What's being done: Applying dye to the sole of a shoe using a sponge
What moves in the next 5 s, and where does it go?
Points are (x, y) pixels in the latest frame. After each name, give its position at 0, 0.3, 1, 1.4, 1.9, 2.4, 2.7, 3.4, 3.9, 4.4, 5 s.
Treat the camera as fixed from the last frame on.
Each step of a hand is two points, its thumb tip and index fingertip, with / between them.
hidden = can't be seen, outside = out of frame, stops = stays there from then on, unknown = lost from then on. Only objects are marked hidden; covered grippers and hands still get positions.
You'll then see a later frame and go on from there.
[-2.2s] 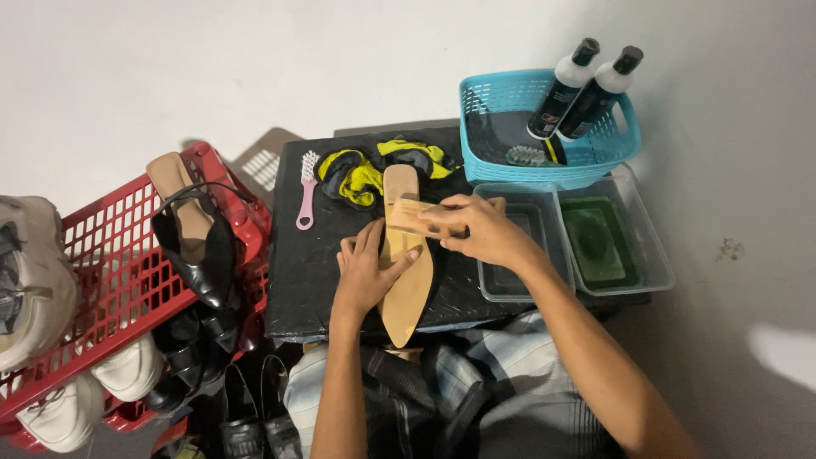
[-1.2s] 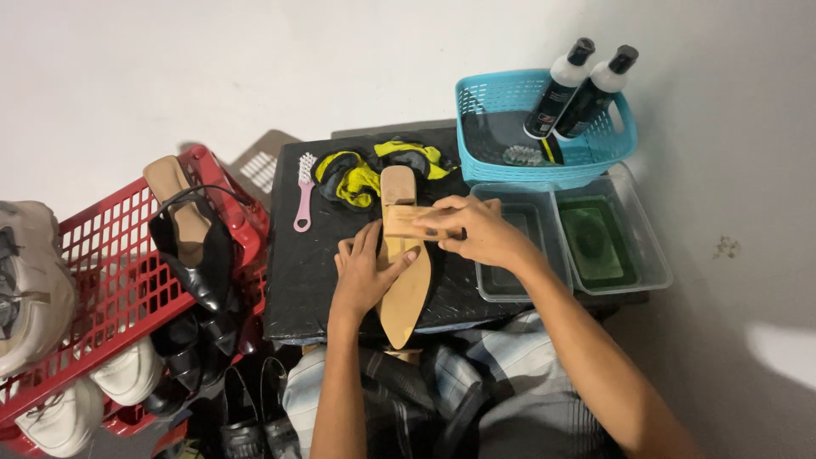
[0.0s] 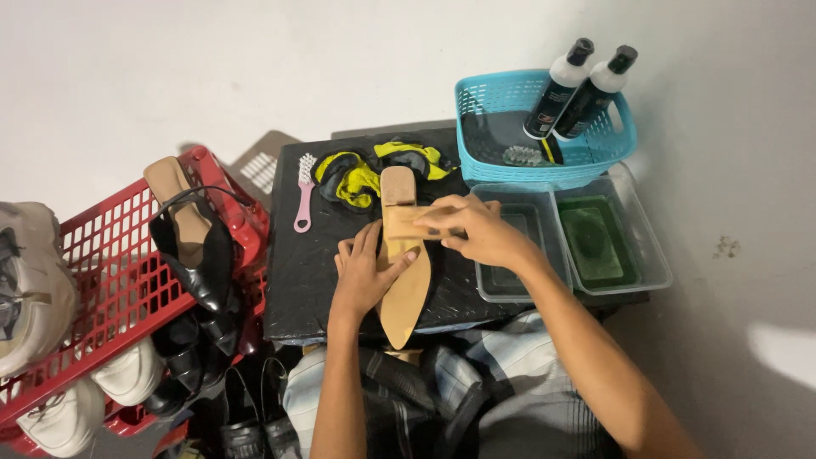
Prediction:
right hand: (442, 243)/(414, 218) (446, 236)/(420, 214) (438, 243)/(410, 218) (440, 238)/(414, 210) (436, 238)/(412, 215) (434, 237)/(408, 217) (430, 235)/(410, 216) (431, 235)/(414, 216) (434, 240)/(411, 219) (455, 237)/(425, 218) (459, 235)/(428, 217)

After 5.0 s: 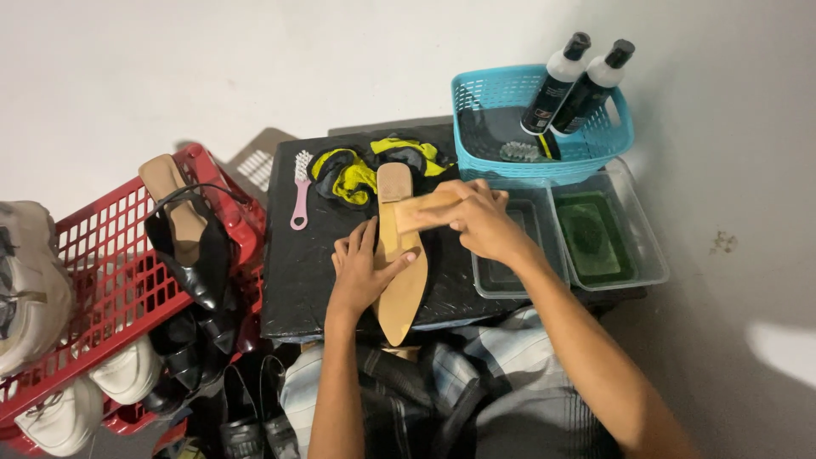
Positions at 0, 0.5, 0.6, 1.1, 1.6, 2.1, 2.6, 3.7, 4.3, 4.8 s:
wooden block brush: (428, 212) (428, 212) (427, 213) (417, 219) (420, 222) (419, 224) (413, 221) (417, 215) (415, 220) (421, 215)
right hand: (456, 231)/(424, 213) (456, 234)/(421, 221) (453, 233)/(416, 219) (432, 249)/(424, 226) (434, 247)/(418, 227) (431, 252)/(405, 213) (426, 246)/(403, 210) (433, 238)/(410, 207) (433, 244)/(412, 222) (439, 239)/(418, 217)

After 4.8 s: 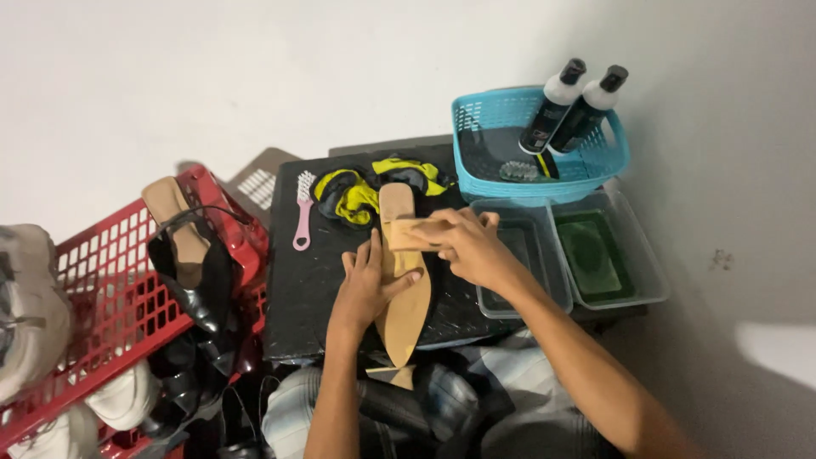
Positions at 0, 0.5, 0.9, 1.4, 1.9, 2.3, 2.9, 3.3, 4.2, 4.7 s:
right hand: (441, 258)/(420, 237) (445, 254)/(419, 231) (448, 257)/(420, 227) (457, 255)/(426, 234) (439, 264)/(416, 235) (435, 265)/(412, 242) (443, 265)/(415, 237) (440, 257)/(416, 232) (431, 265)/(410, 235) (424, 264)/(406, 244)

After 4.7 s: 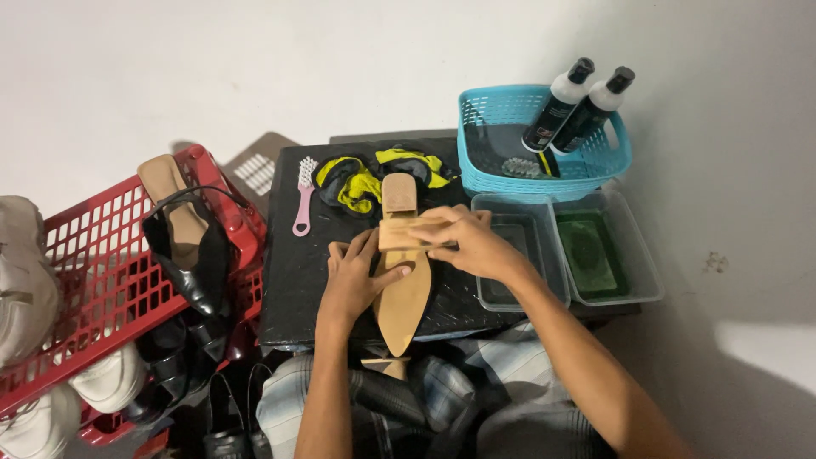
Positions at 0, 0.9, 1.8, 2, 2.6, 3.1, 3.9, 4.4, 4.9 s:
right hand: (426, 255)/(410, 234) (428, 251)/(411, 235) (436, 253)/(418, 231) (440, 253)/(419, 231) (442, 249)/(418, 227) (439, 249)/(418, 224) (439, 249)/(417, 225) (441, 247)/(417, 230) (437, 254)/(413, 229)

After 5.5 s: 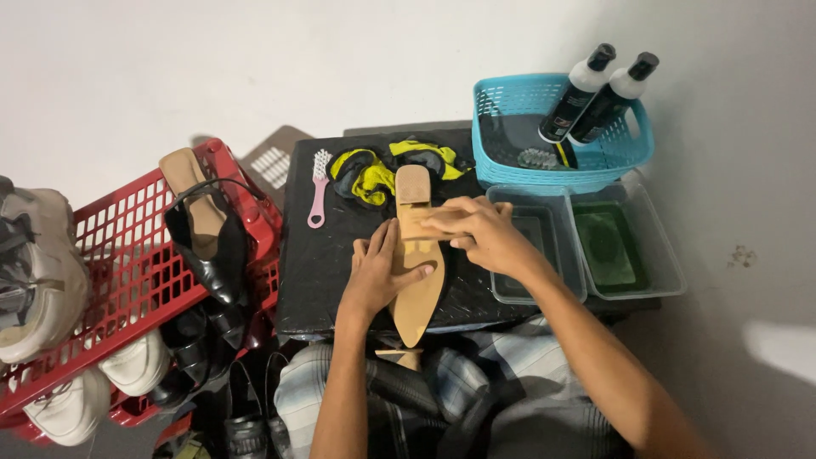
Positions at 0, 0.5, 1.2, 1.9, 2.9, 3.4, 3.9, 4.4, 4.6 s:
wooden block brush: (435, 224) (440, 216) (446, 212) (447, 211) (445, 216) (442, 221) (443, 224) (444, 220) (438, 222)
right hand: (453, 243)/(425, 223) (456, 238)/(434, 220) (460, 235)/(437, 215) (460, 237)/(442, 227) (461, 242)/(439, 226) (462, 242)/(435, 227) (459, 248)/(437, 228) (463, 243)/(444, 229) (455, 249)/(436, 226)

